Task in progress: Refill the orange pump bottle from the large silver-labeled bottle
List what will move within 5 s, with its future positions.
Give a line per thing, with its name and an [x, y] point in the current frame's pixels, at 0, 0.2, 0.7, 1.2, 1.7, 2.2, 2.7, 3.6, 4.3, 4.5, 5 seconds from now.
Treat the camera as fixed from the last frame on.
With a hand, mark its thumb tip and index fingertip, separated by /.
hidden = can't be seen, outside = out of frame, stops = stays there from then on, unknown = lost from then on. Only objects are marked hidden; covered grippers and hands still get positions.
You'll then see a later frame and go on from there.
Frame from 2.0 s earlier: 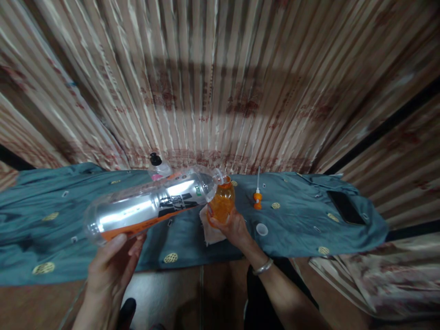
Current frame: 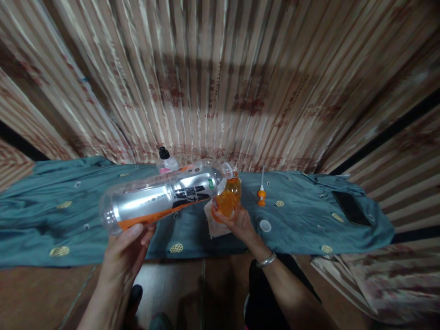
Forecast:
left hand: [147, 223]/[139, 206] [147, 224]/[139, 203] [150, 227]/[141, 201] [150, 227]/[142, 205] [149, 228]/[146, 218] [149, 229]/[149, 220] [148, 228]/[145, 211] [147, 227]/[143, 219] [149, 227]/[146, 210] [150, 226]/[145, 203] [150, 225]/[148, 217]

